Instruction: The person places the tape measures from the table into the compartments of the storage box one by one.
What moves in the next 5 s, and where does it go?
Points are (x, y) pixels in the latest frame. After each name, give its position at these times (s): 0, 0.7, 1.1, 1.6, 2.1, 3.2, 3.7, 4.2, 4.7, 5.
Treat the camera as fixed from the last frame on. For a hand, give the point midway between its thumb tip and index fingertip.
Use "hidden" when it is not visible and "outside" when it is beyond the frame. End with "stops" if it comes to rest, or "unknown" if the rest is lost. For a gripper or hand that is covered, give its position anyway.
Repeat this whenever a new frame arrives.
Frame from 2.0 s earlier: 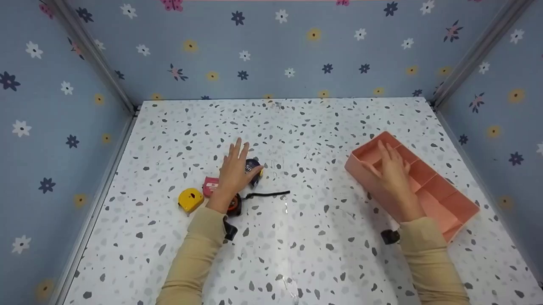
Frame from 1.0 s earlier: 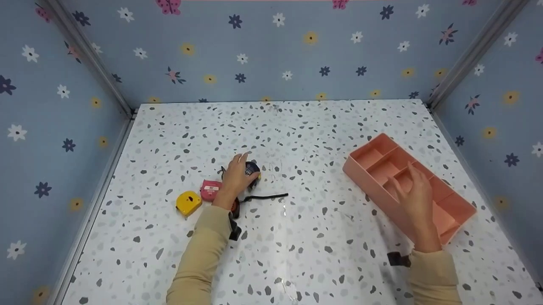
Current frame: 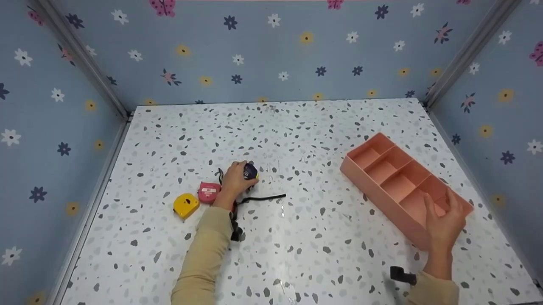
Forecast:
salmon-pink divided storage box: (404, 189) (404, 189) (404, 189) (404, 189) (403, 188) (384, 178) (373, 174) (362, 171) (354, 169) (347, 167)
right hand: (430, 187) (451, 203) (450, 212) (446, 215) (448, 219) (424, 204) (414, 198) (404, 192) (396, 187) (390, 184)

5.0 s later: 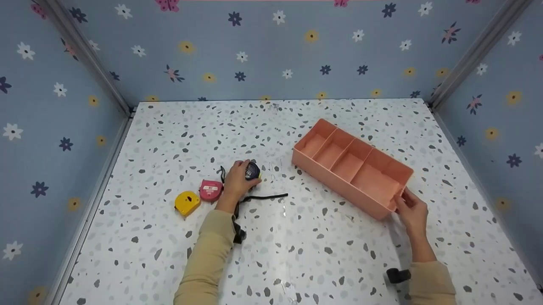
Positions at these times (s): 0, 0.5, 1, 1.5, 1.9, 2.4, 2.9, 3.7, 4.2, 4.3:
salmon-pink divided storage box: (351, 168) (342, 166) (335, 164) (330, 164) (327, 164) (324, 165) stops
right hand: (393, 185) (385, 181) (379, 176) (374, 170) (373, 169) (370, 165) (367, 163) (365, 160) (366, 164) (367, 164)

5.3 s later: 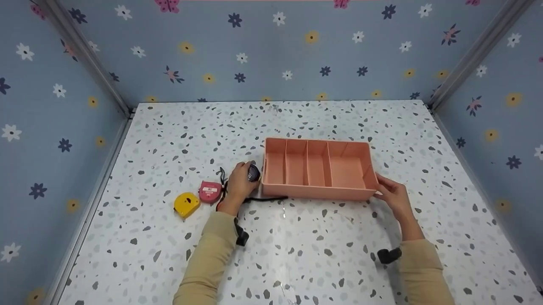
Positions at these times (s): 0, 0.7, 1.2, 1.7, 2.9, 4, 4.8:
dark blue tape measure: (254, 173) (249, 174) (247, 170) (253, 167) (256, 160) (294, 166) (311, 167)
left hand: (250, 167) (245, 168) (243, 163) (251, 159) (253, 153) (292, 158) (308, 160)

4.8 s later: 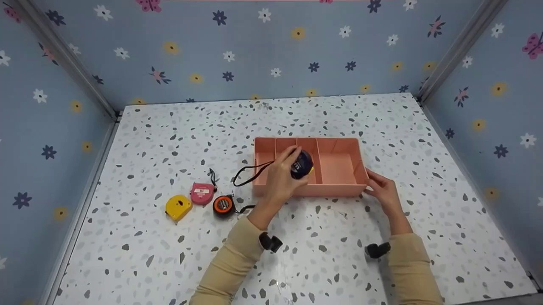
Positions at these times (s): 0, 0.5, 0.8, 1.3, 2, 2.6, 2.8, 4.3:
dark blue tape measure: (301, 164) (312, 163) (319, 162) (331, 162) (341, 163) (343, 163) (344, 163) (348, 169)
left hand: (298, 157) (310, 156) (317, 156) (328, 156) (338, 159) (339, 158) (340, 158) (344, 170)

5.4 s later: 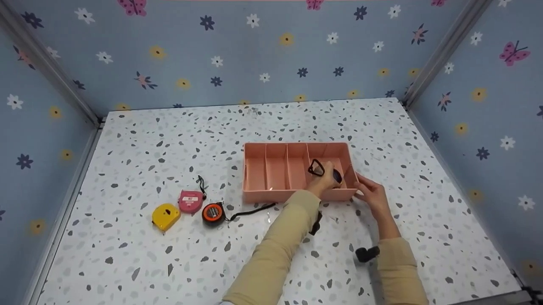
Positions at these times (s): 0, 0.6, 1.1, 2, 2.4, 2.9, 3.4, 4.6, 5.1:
left hand: (332, 173) (331, 171) (342, 166) (342, 175) (332, 178) (310, 178) (290, 177) (240, 193) (226, 202)

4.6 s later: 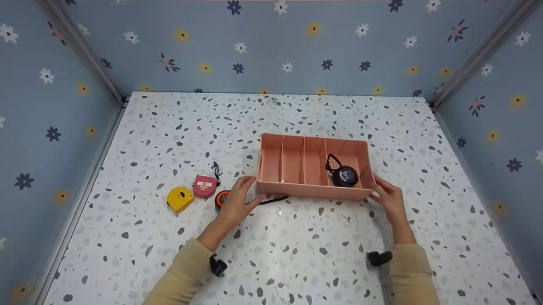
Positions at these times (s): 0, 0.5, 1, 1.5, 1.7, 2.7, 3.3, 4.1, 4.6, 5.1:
orange and black tape measure: (222, 200) (226, 200) (229, 201) (229, 200) (229, 200) (233, 199) (240, 198) (260, 191) (271, 186) (280, 178)
left hand: (254, 183) (240, 190) (232, 193) (229, 194) (228, 194) (233, 192) (241, 190) (260, 183) (272, 178) (280, 170)

